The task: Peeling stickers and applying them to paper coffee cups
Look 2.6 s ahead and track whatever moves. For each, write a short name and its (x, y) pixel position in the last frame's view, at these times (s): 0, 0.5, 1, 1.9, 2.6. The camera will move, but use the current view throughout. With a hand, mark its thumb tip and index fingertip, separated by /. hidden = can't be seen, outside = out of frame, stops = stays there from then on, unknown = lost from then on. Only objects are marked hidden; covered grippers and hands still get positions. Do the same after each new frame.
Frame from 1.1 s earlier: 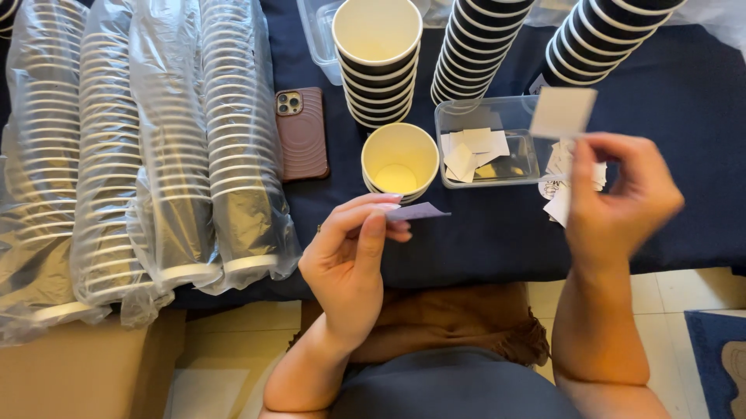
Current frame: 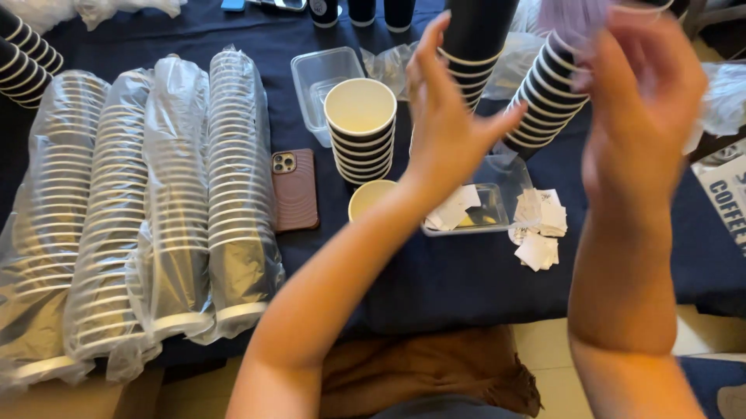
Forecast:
white MC Coffee logo sticker: (571, 16) hidden hidden (473, 259) (432, 263)
black paper coffee cup: (479, 23) hidden hidden (421, 242) (423, 247)
left hand: (520, 111)/(445, 24) (500, 59)/(439, 5) (532, 148)/(451, 22) (378, 222)/(405, 200) (386, 251)/(400, 209)

